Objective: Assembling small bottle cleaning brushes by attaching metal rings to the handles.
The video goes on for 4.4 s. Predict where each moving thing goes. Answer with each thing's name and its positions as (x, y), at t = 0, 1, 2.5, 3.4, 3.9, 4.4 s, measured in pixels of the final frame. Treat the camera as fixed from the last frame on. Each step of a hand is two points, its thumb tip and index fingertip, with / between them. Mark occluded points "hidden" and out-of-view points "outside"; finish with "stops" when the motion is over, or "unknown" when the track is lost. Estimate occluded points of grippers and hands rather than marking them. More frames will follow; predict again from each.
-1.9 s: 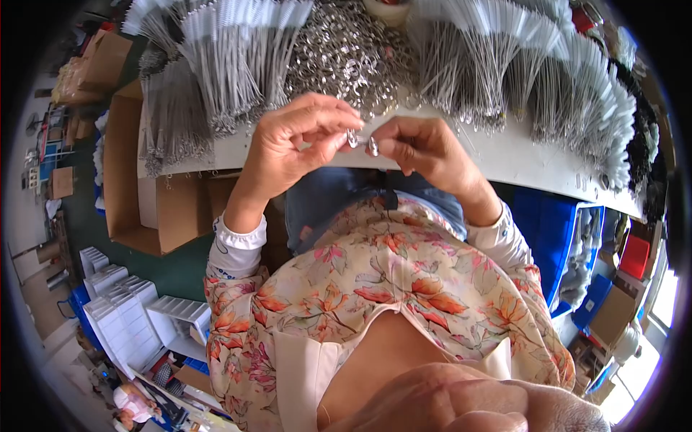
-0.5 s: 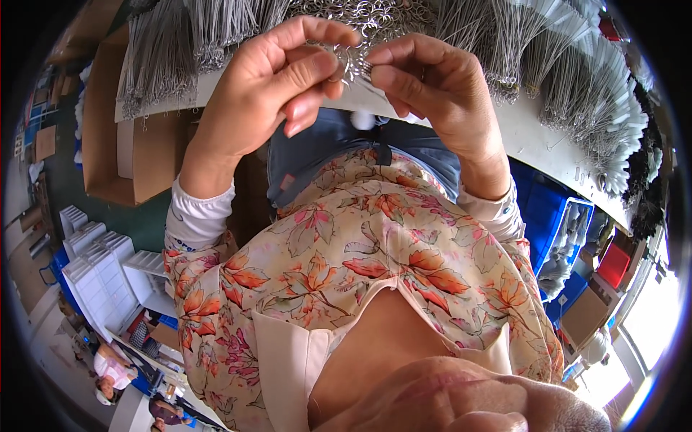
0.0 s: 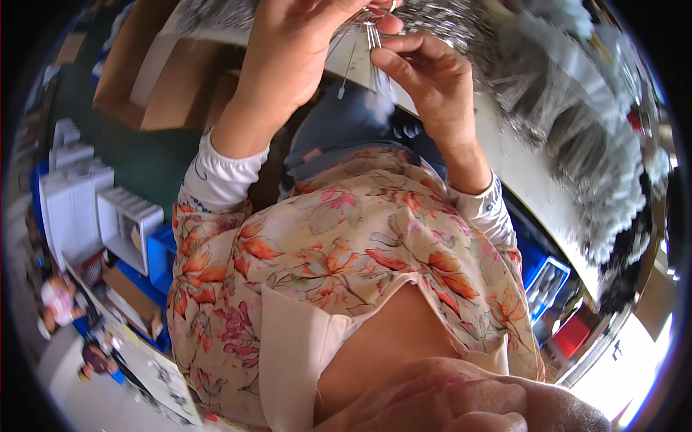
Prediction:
bunch of small wire brushes: (374, 65) (274, 113) hidden hidden hidden hidden
left hand: outside (244, 106)/(238, 101) outside unknown
right hand: (380, 61)/(381, 50) (375, 100)/(372, 98) unknown

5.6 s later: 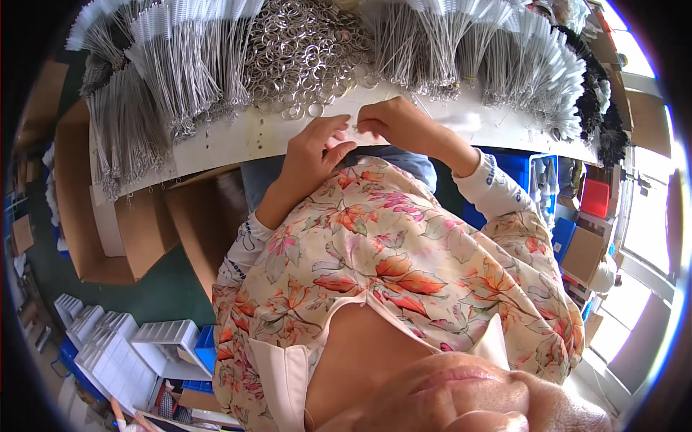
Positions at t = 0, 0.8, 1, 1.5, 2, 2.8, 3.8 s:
bunch of small wire brushes: (405, 113) (424, 106) (369, 70) (423, 74) (313, 61) (315, 94) (318, 95)
metal ring: hidden hidden (322, 55) (318, 72) (306, 63) (286, 70) (312, 90)
left hand: (346, 137)/(346, 120) (312, 31)/(307, 31) (325, 39)/(324, 41) (318, 69)/(323, 41) (304, 62)/(307, 33) (297, 74)/(305, 41) (313, 84)/(316, 59)
right hand: (366, 128)/(365, 127) (385, 82)/(379, 76) (363, 52)/(354, 47) (341, 99)/(328, 85) (327, 52)/(316, 55) (330, 82)/(327, 94) (335, 80)/(326, 89)

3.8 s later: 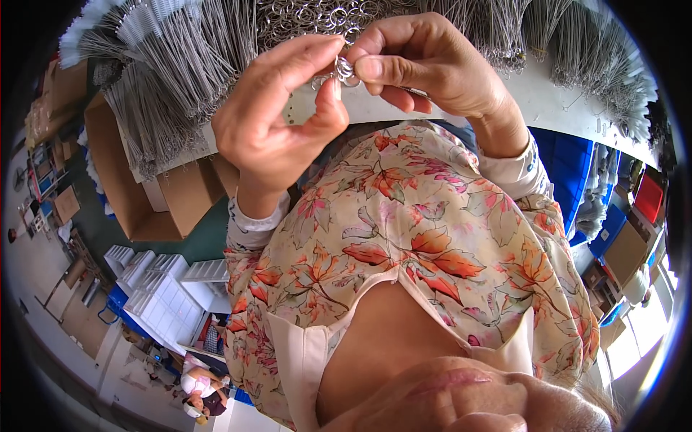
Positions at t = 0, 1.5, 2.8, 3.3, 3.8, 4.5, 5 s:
bunch of small wire brushes: (347, 69) (356, 53) (333, 70) (406, 80) stops
metal ring: (337, 65) (333, 64) (322, 54) (328, 97) stops
left hand: (330, 70)/(326, 43) (338, 66)/(326, 34) (320, 55)/(322, 25) (233, 13)/(219, 21) (105, 62)/(108, 50) (144, 120)/(142, 124) (109, 148)/(110, 136)
right hand: (357, 68)/(348, 76) (377, 48)/(363, 54) (350, 77)/(342, 68) (449, 23)/(452, 14) outside (604, 34)/(608, 37) unknown

